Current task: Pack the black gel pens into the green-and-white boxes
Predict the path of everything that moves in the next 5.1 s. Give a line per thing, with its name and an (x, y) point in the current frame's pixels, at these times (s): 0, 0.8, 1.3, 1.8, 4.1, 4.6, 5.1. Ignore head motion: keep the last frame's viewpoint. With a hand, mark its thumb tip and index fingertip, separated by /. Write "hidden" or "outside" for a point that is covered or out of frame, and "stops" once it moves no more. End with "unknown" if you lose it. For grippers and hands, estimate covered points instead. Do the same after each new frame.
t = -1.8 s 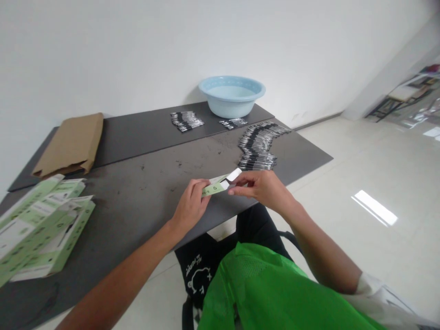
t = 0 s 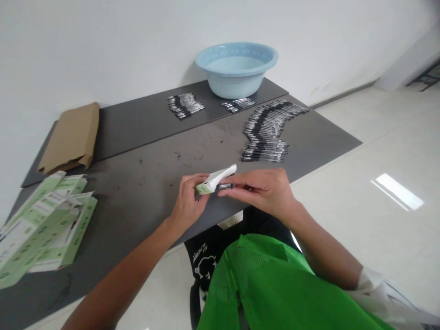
green-and-white pen box: (212, 181) (222, 185) (222, 183) (226, 187) (191, 169) (193, 168) (189, 169)
black gel pen: (225, 186) hidden hidden hidden (302, 155) (255, 169) (216, 185)
left hand: (210, 188)/(206, 179) (212, 194)/(201, 184) (208, 190)/(208, 182) (211, 193)/(210, 185) (184, 175)/(191, 169) (189, 171)/(188, 161) (221, 191)/(223, 187)
right hand: (222, 194)/(221, 184) (235, 203)/(226, 189) (233, 187)/(236, 179) (237, 186)/(250, 193) (324, 158)/(330, 146) (273, 171)/(272, 169) (226, 178)/(224, 171)

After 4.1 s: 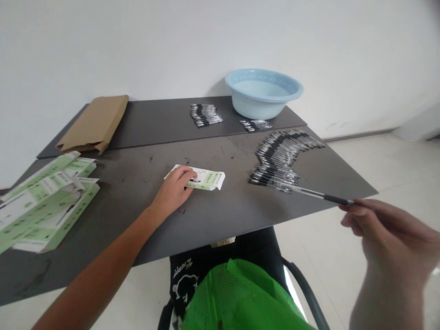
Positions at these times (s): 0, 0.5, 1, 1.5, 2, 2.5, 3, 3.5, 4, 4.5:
black gel pen: (316, 194) (264, 196) (221, 204) (212, 188) (207, 189) (208, 190) (210, 192) (213, 197) (212, 193) (207, 190)
black pen clip: hidden hidden hidden hidden hidden hidden hidden hidden (230, 178) (212, 164)
left hand: (190, 183)/(197, 179) (197, 182)/(198, 172) (224, 211)/(227, 206) (218, 190)/(221, 190) (212, 193)/(218, 194) (213, 194)/(218, 195) (214, 196)/(219, 197) (216, 200)/(220, 203) (214, 196)/(218, 199) (209, 193)/(214, 194)
right hand: (341, 204)/(351, 195) (283, 204)/(281, 201) (233, 200)/(232, 191) (265, 196)/(262, 187) (255, 189)/(251, 181) (253, 188)/(249, 186) (256, 192)/(250, 192) (254, 192)/(250, 190) (232, 179)/(225, 173) (212, 165)/(205, 163)

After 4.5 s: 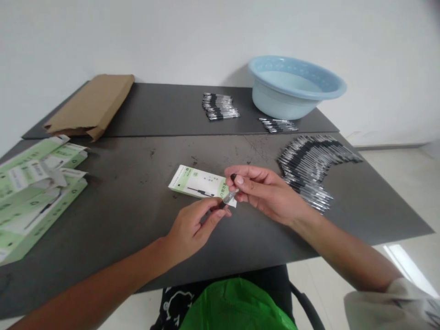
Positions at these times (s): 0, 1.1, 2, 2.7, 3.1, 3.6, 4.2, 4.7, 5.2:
black pen clip: (234, 178) (243, 190) (244, 187) (246, 187) (243, 186) (242, 186) (239, 189) (234, 188) (231, 193)
left hand: (221, 211)/(227, 212) (226, 221)/(226, 218) (223, 212)/(219, 209) unknown
right hand: (235, 181)/(224, 174) (237, 205)/(245, 186) (238, 203)/(245, 182) (241, 203)/(248, 182) (238, 201)/(244, 182) (237, 199)/(243, 181) (233, 205)/(240, 185) (230, 200)/(234, 188) (230, 204)/(227, 201)

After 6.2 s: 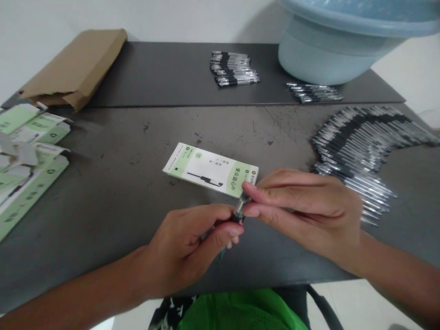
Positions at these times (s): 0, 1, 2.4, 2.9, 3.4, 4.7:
black gel pen: (234, 221) (234, 221) (239, 233) (234, 231) (269, 208) (344, 206)
black pen clip: (245, 197) (245, 195) (250, 197) (259, 194) (290, 154) hidden
left hand: (237, 226)/(241, 232) (237, 226)/(240, 244) (240, 225)/(243, 251) (230, 215)/(228, 250) (227, 193)/(262, 226) (222, 200)/(229, 151)
right hand: (249, 212)/(237, 196) (248, 220)/(244, 187) (246, 224)/(255, 180) (239, 225)/(235, 194) (273, 180)/(259, 174) (355, 233)/(312, 195)

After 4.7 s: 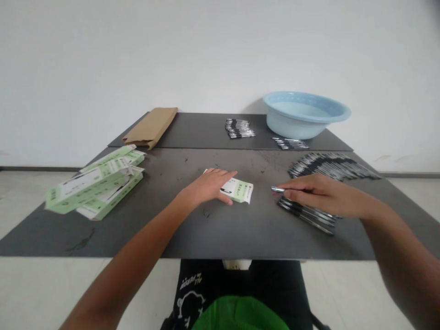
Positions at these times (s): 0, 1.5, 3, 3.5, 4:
green-and-white pen box: (228, 187) (255, 193) hidden (241, 194) (235, 192)
black gel pen: (285, 191) (272, 173) hidden hidden hidden
left hand: (232, 206)/(237, 175) (244, 204)/(260, 203) unknown
right hand: (287, 199)/(275, 189) (271, 177)/(279, 158) (372, 153)/(336, 137) (341, 140)/(313, 138) (280, 144)/(279, 136)

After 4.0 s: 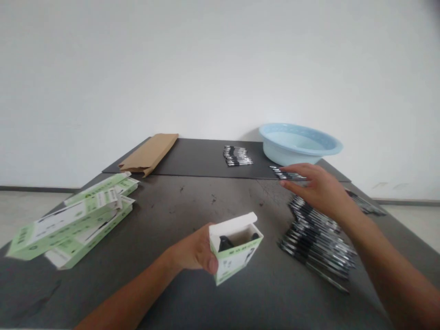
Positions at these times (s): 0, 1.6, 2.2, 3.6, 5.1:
green-and-white pen box: (234, 248) (229, 236) (239, 248) (241, 250) (251, 264)
black gel pen: hidden (332, 275) (342, 245) hidden (290, 241)
left hand: (216, 284)/(255, 239) (210, 252)/(240, 220) (220, 272)/(255, 235) (223, 276)/(260, 237) (239, 304)/(269, 255)
right hand: (280, 180)/(278, 171) (321, 275)/(317, 270) (340, 261)/(338, 254) unknown

